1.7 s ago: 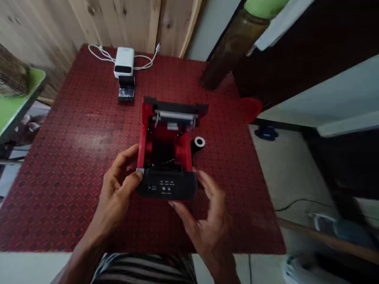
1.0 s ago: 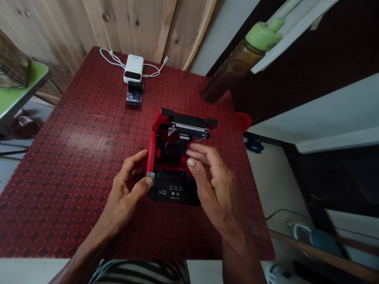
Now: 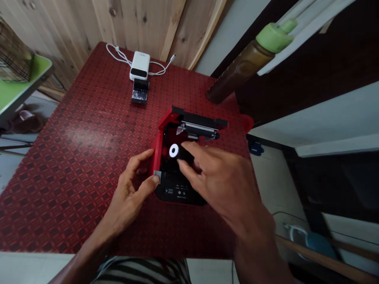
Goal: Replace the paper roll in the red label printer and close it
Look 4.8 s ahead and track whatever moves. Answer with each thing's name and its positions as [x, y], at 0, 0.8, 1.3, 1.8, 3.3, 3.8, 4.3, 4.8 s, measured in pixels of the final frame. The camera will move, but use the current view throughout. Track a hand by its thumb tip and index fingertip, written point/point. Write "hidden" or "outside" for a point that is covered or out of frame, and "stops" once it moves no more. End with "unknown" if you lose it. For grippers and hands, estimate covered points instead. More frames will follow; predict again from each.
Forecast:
red and black label printer lid: [196, 123] [196, 123] [196, 123] [196, 123] [196, 123] [196, 124] [183, 147] [184, 149]
black paper roll with white ends: [182, 154] [206, 190] stops
black paper roll with white ends: [208, 151] [208, 151] [208, 152] [227, 172] [179, 157] [185, 159] hidden hidden
left hand: [161, 170]/[156, 152] [158, 170]/[155, 150] [157, 170]/[155, 150] [159, 170]/[158, 151] [159, 155]/[150, 139] [177, 103]/[185, 109] [172, 157]/[161, 133] [171, 161]/[164, 139]
right hand: [181, 157]/[178, 153] [203, 196]/[195, 179] [200, 155]/[200, 148] [220, 177]/[220, 159] [189, 169]/[178, 182] [199, 171]/[189, 177] [198, 184]/[191, 182] [194, 185]/[190, 176]

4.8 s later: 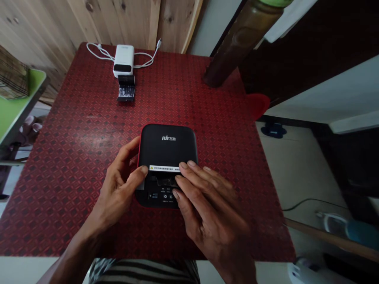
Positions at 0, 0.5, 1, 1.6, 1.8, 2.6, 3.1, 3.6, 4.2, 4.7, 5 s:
red and black label printer lid: [169, 148] [168, 148] [168, 148] [173, 135] [175, 118] stops
black paper roll with white ends: hidden hidden hidden [166, 169] [166, 169] [161, 154] [196, 164] [207, 148] [203, 150] stops
left hand: [151, 163]/[147, 139] [135, 170]/[134, 146] [144, 172]/[140, 148] [145, 169]/[141, 146] [144, 172]/[141, 148] [142, 174]/[141, 150] [142, 174]/[140, 151] [140, 173]/[139, 151] stops
right hand: [179, 187]/[174, 178] [191, 206]/[202, 185] [178, 204]/[197, 179] [177, 202]/[195, 179] [179, 204]/[196, 181] [163, 153]/[154, 155] [199, 164]/[195, 156] [197, 149]/[207, 145] [202, 165]/[204, 152] [201, 189]/[192, 176] [202, 189]/[195, 181]

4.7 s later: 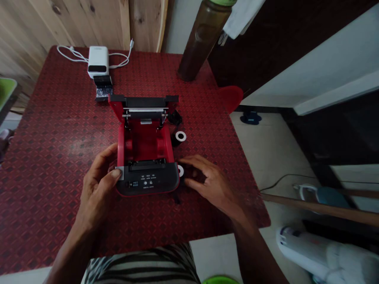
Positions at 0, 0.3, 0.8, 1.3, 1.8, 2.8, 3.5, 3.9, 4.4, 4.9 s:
red and black label printer lid: [144, 107] [144, 107] [144, 107] [144, 107] [144, 107] [146, 133] [146, 138] [146, 139] [146, 139] [150, 123]
black paper roll with white ends: [181, 173] [183, 171] [144, 149] [145, 149] [142, 146] hidden hidden hidden hidden [144, 151]
left hand: [120, 165]/[119, 145] [119, 166]/[119, 145] [122, 166]/[122, 147] [121, 164]/[122, 147] [123, 164]/[122, 147] [124, 132]/[125, 135] [130, 150]/[125, 134] [122, 164]/[120, 141] [125, 165]/[120, 140] [125, 159]/[121, 139]
right hand: [184, 175]/[175, 164] [184, 174]/[176, 168] [150, 149]/[144, 153] [149, 143]/[145, 150] [148, 157]/[138, 167] [161, 172]/[149, 174] [155, 172]/[148, 171] [170, 186]/[182, 161] [159, 190]/[174, 162] [157, 189]/[170, 161]

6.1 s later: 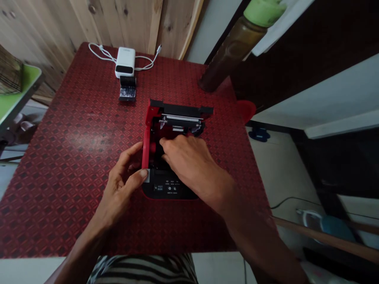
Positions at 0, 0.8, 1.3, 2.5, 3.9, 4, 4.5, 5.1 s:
black paper roll with white ends: [163, 151] [207, 182] [196, 176] [204, 176] stops
black paper roll with white ends: [203, 147] [203, 147] [203, 147] [265, 174] [177, 155] [170, 153] [165, 152] [165, 152]
right hand: [169, 151]/[163, 150] [203, 183]/[201, 177] [197, 186]/[195, 168] [241, 182]/[234, 165] [180, 159]/[169, 155] [177, 158]/[165, 155] [168, 149]/[158, 149] [175, 159]/[156, 166]

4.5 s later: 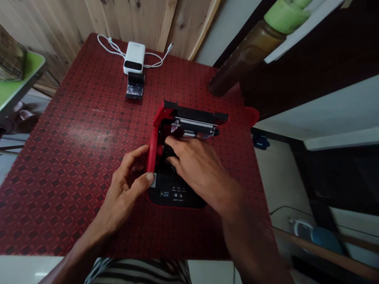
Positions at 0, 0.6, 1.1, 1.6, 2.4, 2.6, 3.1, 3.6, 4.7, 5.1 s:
red and black label printer lid: [194, 120] [194, 120] [194, 120] [182, 148] [193, 119] stops
black paper roll with white ends: [170, 154] [171, 155] [175, 161] hidden hidden hidden hidden [176, 157] [170, 151] [170, 150]
left hand: [157, 168]/[152, 147] [157, 168]/[152, 148] [165, 120]/[165, 103] [162, 157]/[151, 135] [155, 166]/[153, 141] [155, 170]/[153, 142] [156, 171]/[154, 141] [153, 169]/[152, 142] [155, 171]/[153, 144] [156, 170]/[154, 144]
right hand: [173, 152]/[163, 151] [182, 164]/[162, 170] [190, 178]/[176, 181] [190, 184]/[180, 183] [194, 198]/[198, 181] [198, 207]/[219, 189] [191, 204]/[226, 185] [210, 200]/[222, 183] [176, 149]/[167, 147] [176, 146]/[164, 138]

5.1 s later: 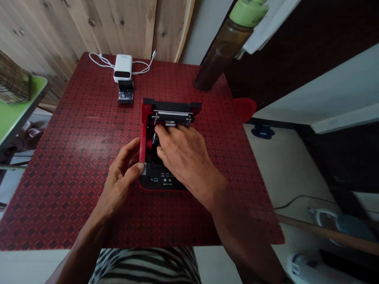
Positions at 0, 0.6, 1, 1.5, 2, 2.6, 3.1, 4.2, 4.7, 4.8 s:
black paper roll with white ends: [196, 169] [196, 169] [196, 169] [196, 169] [196, 168] [188, 159] [158, 146] [156, 145] [159, 144] [159, 145]
black paper roll with white ends: [160, 144] [228, 122] [196, 137] [192, 139] stops
left hand: [146, 160]/[143, 139] [144, 159]/[142, 139] [144, 160]/[141, 139] [143, 159]/[142, 138] [144, 159]/[141, 139] [145, 160]/[143, 141] [145, 160]/[143, 142] [145, 158]/[143, 141] [137, 125]/[133, 108] [145, 108]/[144, 97]
right hand: [164, 139]/[154, 134] [212, 128]/[216, 119] [186, 135]/[195, 133] [192, 151]/[197, 140] [191, 172]/[190, 165] [186, 167]/[182, 153] [167, 151]/[160, 150] [163, 153]/[159, 165] [169, 158]/[166, 170] [171, 160]/[165, 171]

